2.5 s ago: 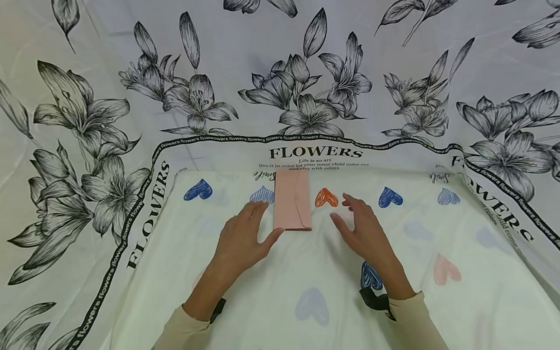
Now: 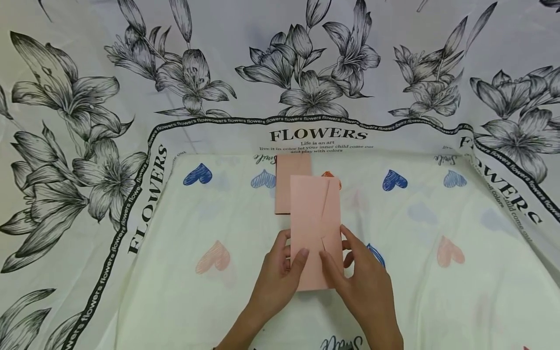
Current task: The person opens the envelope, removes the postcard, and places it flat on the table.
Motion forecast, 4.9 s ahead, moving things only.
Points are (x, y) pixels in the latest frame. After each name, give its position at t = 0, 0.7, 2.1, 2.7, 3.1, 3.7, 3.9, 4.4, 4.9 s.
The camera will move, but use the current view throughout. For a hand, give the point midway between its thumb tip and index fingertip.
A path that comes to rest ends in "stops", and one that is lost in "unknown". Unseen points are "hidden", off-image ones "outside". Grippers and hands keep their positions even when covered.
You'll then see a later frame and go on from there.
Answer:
pink envelope: (316, 232) (312, 227) (308, 230) (285, 223) (278, 224) (282, 230) (284, 231) (287, 232) (298, 233)
dark green postcard with white Chinese characters: hidden hidden (332, 233) (351, 221) (356, 205) (348, 207) stops
left hand: (301, 243) (292, 238) (289, 243) (264, 237) (258, 236) (262, 240) (265, 242) (269, 242) (280, 243)
right hand: (326, 240) (353, 236) (329, 241) (369, 225) (371, 205) (361, 206) (361, 207) (347, 211) (332, 234)

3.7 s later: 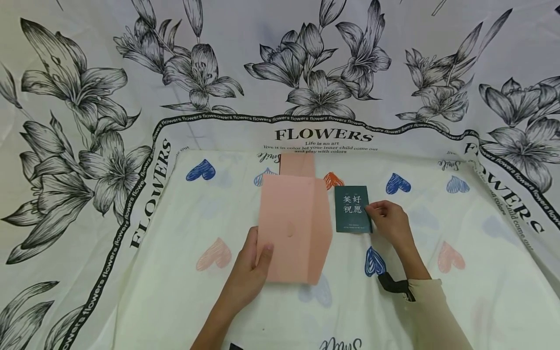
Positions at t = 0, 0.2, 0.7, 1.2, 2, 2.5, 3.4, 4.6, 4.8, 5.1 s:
pink envelope: (287, 229) (289, 231) (292, 232) (303, 234) (314, 237) (315, 238) (315, 242) (310, 243) (310, 244) (305, 246)
left hand: (266, 239) (269, 241) (274, 241) (284, 243) (297, 246) (295, 238) (292, 237) (296, 244) (296, 246) (291, 244)
right hand: (365, 208) (365, 209) (352, 213) (337, 236) (331, 244) (325, 248) (325, 250) (319, 247) (318, 247) (314, 248)

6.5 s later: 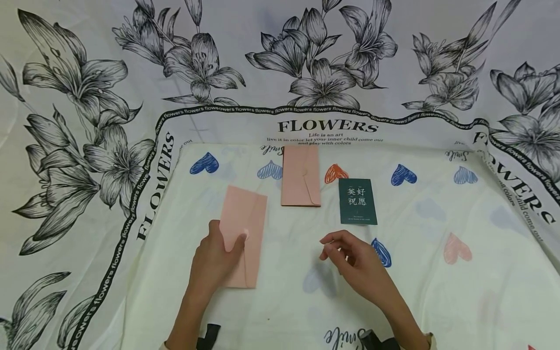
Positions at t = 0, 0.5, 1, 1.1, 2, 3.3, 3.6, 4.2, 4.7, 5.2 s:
pink envelope: (301, 176) (301, 176) (301, 176) (301, 176) (301, 176) (304, 176) (310, 177) (316, 179) (316, 189) (321, 214)
left hand: (226, 232) (222, 231) (220, 234) (220, 234) (219, 236) (251, 238) (254, 239) (259, 236) (272, 239) (288, 234)
right hand: (319, 246) (320, 247) (321, 246) (321, 243) (314, 184) (317, 183) (322, 183) (328, 185) (331, 198) (334, 225)

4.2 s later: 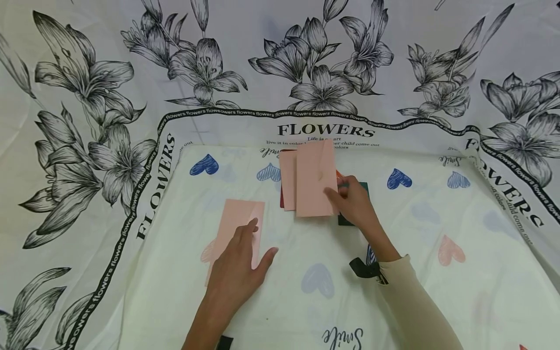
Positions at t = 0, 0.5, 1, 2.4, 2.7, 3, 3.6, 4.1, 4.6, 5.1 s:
pink envelope: (317, 179) (317, 188) (321, 210) (322, 224) (314, 221) (311, 217) (319, 220) (320, 222) (326, 222) (318, 222)
left hand: (260, 236) (272, 238) (288, 233) (296, 236) (287, 233) (286, 233) (296, 239) (296, 238) (298, 239) (292, 238)
right hand: (327, 186) (330, 199) (332, 225) (329, 244) (346, 236) (348, 239) (335, 240) (335, 243) (348, 241) (373, 236)

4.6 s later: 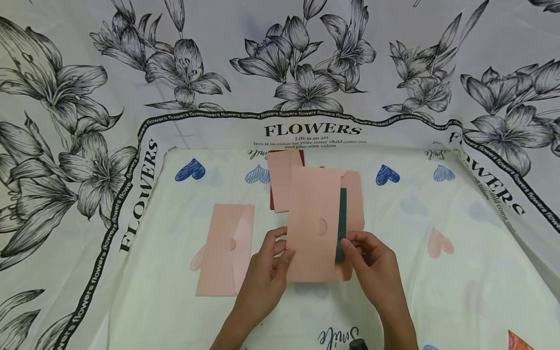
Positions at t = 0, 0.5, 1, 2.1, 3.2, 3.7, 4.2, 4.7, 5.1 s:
pink envelope: (313, 225) (306, 225) (297, 222) (297, 225) (305, 229) (315, 232) (308, 245) (307, 248) (307, 249)
dark green postcard with white Chinese characters: (341, 226) (347, 220) (390, 202) (380, 204) stops
left hand: (287, 242) (281, 241) (270, 240) (271, 242) (276, 245) (286, 250) (289, 246) (281, 241) (282, 241)
right hand: (338, 242) (363, 235) (408, 219) (396, 213) (363, 223) (334, 245) (324, 256) (318, 266) (319, 267)

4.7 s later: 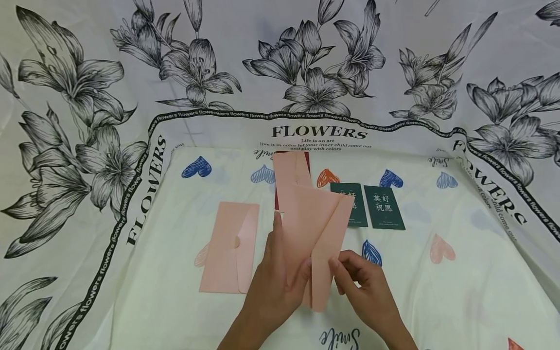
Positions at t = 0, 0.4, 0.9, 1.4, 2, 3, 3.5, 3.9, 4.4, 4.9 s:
pink envelope: (314, 247) (314, 248) (315, 250) (316, 248) (303, 246) (232, 235) (231, 242) (232, 244) stops
left hand: (289, 240) (290, 239) (291, 240) (292, 240) (286, 241) (213, 222) (213, 232) (215, 241) (213, 240) (221, 241)
right hand: (325, 265) (326, 266) (328, 268) (326, 264) (314, 262) (317, 265) (317, 266) (316, 266) (319, 248) (312, 188)

